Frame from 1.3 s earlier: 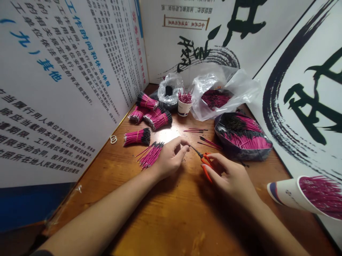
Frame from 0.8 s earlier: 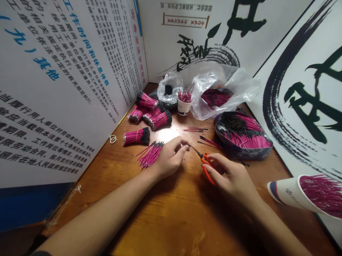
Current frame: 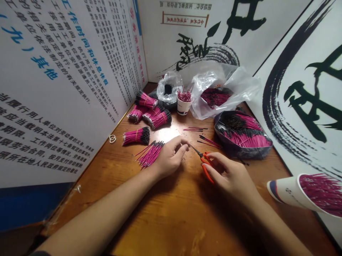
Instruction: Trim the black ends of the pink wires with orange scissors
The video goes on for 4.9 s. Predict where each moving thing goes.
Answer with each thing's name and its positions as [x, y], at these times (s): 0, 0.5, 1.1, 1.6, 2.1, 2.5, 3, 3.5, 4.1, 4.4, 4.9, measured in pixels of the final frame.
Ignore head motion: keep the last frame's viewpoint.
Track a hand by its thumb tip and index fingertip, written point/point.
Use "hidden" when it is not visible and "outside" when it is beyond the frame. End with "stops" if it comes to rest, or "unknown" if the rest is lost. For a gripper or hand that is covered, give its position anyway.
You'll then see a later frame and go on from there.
orange-handled scissors: [204, 159] [204, 159] [204, 159] [215, 147] [214, 147] [213, 150] [203, 161] [200, 160] stops
pink wire with black tip: [186, 145] [187, 145] [187, 145] [176, 144] hidden hidden hidden hidden hidden hidden hidden
pink wire with black tip: hidden hidden hidden hidden hidden hidden [184, 156] [180, 152] [182, 147] stops
left hand: [187, 145]/[190, 149] [188, 146]/[190, 149] [188, 146]/[190, 149] [178, 142]/[177, 145] [163, 142]/[160, 147] [172, 143]/[171, 148] [188, 154]/[180, 160] [181, 151]/[180, 155] [186, 150]/[184, 150] stops
right hand: [205, 166]/[204, 160] [205, 165]/[204, 160] [204, 166]/[205, 162] [216, 154]/[215, 146] [217, 153]/[215, 147] [216, 155]/[214, 151] [203, 167]/[200, 161] [201, 167]/[199, 161] [201, 169]/[202, 163] [200, 169]/[201, 163] [199, 170]/[200, 166]

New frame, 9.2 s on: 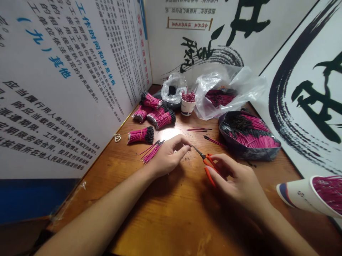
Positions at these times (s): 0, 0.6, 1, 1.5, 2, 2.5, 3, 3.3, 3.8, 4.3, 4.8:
orange-handled scissors: [206, 161] [206, 161] [209, 159] [209, 159] [206, 160] [205, 162] [208, 159] [207, 159] [223, 148] [221, 147] [218, 150]
left hand: [191, 147]/[191, 149] [190, 147]/[191, 149] [191, 147]/[191, 148] [190, 148]/[191, 148] [191, 149]/[191, 149] [191, 148]/[191, 148] [191, 149]/[191, 150] [192, 149]/[191, 150] [171, 136]/[169, 141] [169, 140]/[168, 140] [185, 147]/[184, 149]
right hand: [207, 169]/[208, 164] [207, 169]/[206, 164] [210, 166]/[209, 162] [209, 166]/[209, 162] [207, 167]/[207, 164] [206, 170]/[205, 165] [207, 166]/[207, 162] [208, 166]/[207, 164] [222, 154]/[224, 149] [222, 154]/[223, 149] [219, 158]/[221, 154]

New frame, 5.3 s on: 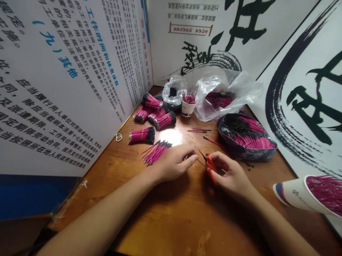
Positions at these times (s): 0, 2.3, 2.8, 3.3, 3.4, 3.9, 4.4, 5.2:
pink wire with black tip: [199, 161] hidden hidden hidden hidden [199, 150] [205, 148] [202, 149]
left hand: [197, 157]/[194, 162] [194, 161]/[191, 164] [193, 162]/[190, 165] [193, 163]/[191, 165] [193, 161]/[191, 164] [196, 151]/[193, 158] stops

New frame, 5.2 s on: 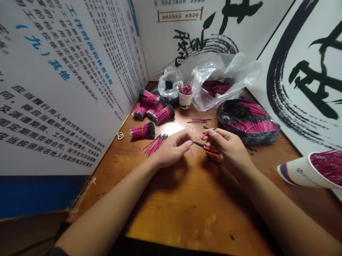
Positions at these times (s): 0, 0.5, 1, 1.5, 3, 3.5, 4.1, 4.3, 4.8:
orange-handled scissors: [210, 150] [210, 148] [209, 141] [210, 137] [201, 143] stops
pink wire with black tip: [201, 138] [187, 132] [181, 129] [182, 131] stops
left hand: [195, 142]/[192, 146] [183, 136]/[184, 138] [176, 136]/[178, 136] [181, 135]/[184, 138] [187, 133]/[188, 134] stops
right hand: [207, 130]/[203, 136] [210, 144]/[211, 147] [208, 146]/[212, 144] [208, 145]/[210, 142] [202, 152]/[201, 148] [202, 152]/[202, 153] [202, 152]/[202, 151] stops

